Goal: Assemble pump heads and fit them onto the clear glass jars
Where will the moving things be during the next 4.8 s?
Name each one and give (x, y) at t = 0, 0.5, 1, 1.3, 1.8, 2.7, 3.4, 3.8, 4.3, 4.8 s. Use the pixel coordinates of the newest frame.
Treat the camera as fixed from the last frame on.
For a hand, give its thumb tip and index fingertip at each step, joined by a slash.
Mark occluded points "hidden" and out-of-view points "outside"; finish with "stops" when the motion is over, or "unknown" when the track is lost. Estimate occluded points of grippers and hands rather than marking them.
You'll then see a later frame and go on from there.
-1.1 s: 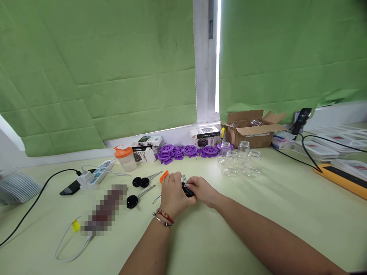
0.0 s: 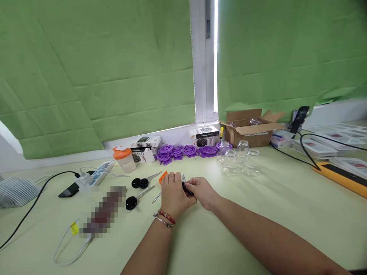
black pump head with orange trigger and tube: (183, 186) (181, 183) (174, 180) (173, 179) (176, 179) (183, 186) (186, 189) (185, 189) stops
black plastic pump nozzle: (188, 191) (188, 187) (187, 184) (186, 183) (187, 182) (192, 190) (193, 194) (194, 193) (194, 192) (192, 190)
left hand: (188, 193)/(184, 180) (192, 190)/(180, 172) (180, 180)/(174, 171) (179, 179)/(176, 174) (181, 180)/(176, 172) (198, 196)/(179, 172) (198, 198)/(187, 184) (200, 198)/(186, 182) (198, 195)/(182, 175) (196, 192)/(182, 174)

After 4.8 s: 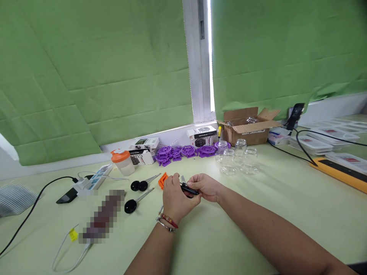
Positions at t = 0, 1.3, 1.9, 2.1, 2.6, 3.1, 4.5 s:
left hand: (196, 193)/(181, 175) (190, 193)/(181, 180) (190, 193)/(182, 181) stops

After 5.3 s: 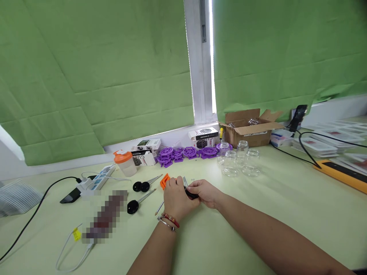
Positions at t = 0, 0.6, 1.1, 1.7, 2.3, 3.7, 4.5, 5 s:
black pump head with orange trigger and tube: (187, 192) (187, 192) (188, 193) (185, 193) (181, 191) (180, 189) (181, 189) (180, 186)
black plastic pump nozzle: (193, 196) (193, 195) (193, 196) (192, 196) (181, 185) hidden (188, 195) (189, 193)
left hand: (195, 195)/(185, 185) (195, 195)/(184, 185) (195, 197)/(185, 186) (195, 196)/(184, 186) (177, 181)/(185, 183) (193, 196)/(186, 180) (198, 199)/(183, 177) (196, 194)/(180, 177)
right hand: (185, 189)/(188, 191) (186, 190)/(188, 191) (186, 190)/(191, 193) (188, 189)/(190, 189) (188, 188)/(180, 184) (187, 194)/(179, 193) (188, 196)/(183, 194) (189, 184)/(191, 184)

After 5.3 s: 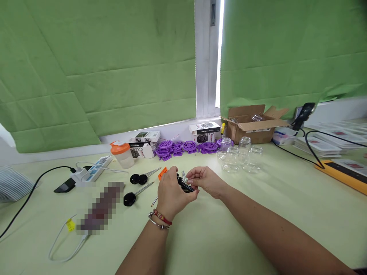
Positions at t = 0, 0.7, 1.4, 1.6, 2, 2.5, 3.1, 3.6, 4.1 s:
black pump head with orange trigger and tube: (181, 181) (182, 184) (181, 186) (182, 189) (191, 200) (195, 207) stops
left hand: (194, 188)/(180, 172) (198, 192)/(183, 177) (197, 196)/(185, 180) (195, 197)/(190, 186) (189, 189)/(195, 188) (197, 197)/(200, 197) stops
right hand: (188, 183)/(188, 179) (188, 184)/(189, 185) (190, 187)/(184, 191) (190, 188)/(188, 197) (191, 188)/(191, 193) (194, 197)/(197, 201) (195, 202)/(194, 203) (194, 204)/(196, 206) (195, 206)/(195, 207)

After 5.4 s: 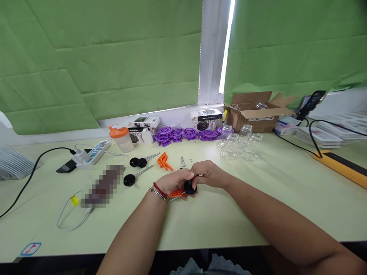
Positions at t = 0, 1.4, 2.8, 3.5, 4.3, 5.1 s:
left hand: (193, 174)/(196, 186) (193, 174)/(197, 183) (188, 166)/(194, 174) stops
right hand: (191, 187)/(191, 184) (192, 188)/(192, 183) (197, 185)/(191, 176) (197, 190)/(188, 173) (196, 190)/(189, 175) (194, 187)/(192, 177)

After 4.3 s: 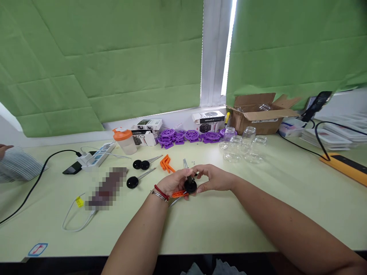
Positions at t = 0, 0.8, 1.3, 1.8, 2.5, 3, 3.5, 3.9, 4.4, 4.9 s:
black pump head with orange trigger and tube: (190, 186) (190, 185) (189, 185) (190, 186) (181, 169) (176, 164) (177, 161) (182, 155) (186, 149) (183, 157)
black plastic pump nozzle: (190, 179) (189, 178) (189, 178) (189, 178) (180, 158) (194, 166) (193, 164) (195, 159) (198, 155) (196, 160)
left hand: (191, 170)/(199, 176) (190, 169)/(198, 176) (191, 170)/(199, 176) (189, 167)/(200, 175) (178, 155)/(187, 163) (185, 165)/(178, 157) (183, 164)/(177, 159) (161, 155)/(158, 157) (176, 160)/(175, 164) (169, 155)/(167, 151)
right hand: (198, 193)/(191, 178) (197, 190)/(195, 179) (197, 189)/(196, 179) (198, 189)/(196, 177) (198, 167)/(196, 164) (196, 170)/(195, 168) (198, 166)/(199, 169) (201, 161)/(202, 166) (204, 158)/(206, 165) (200, 163)/(197, 161)

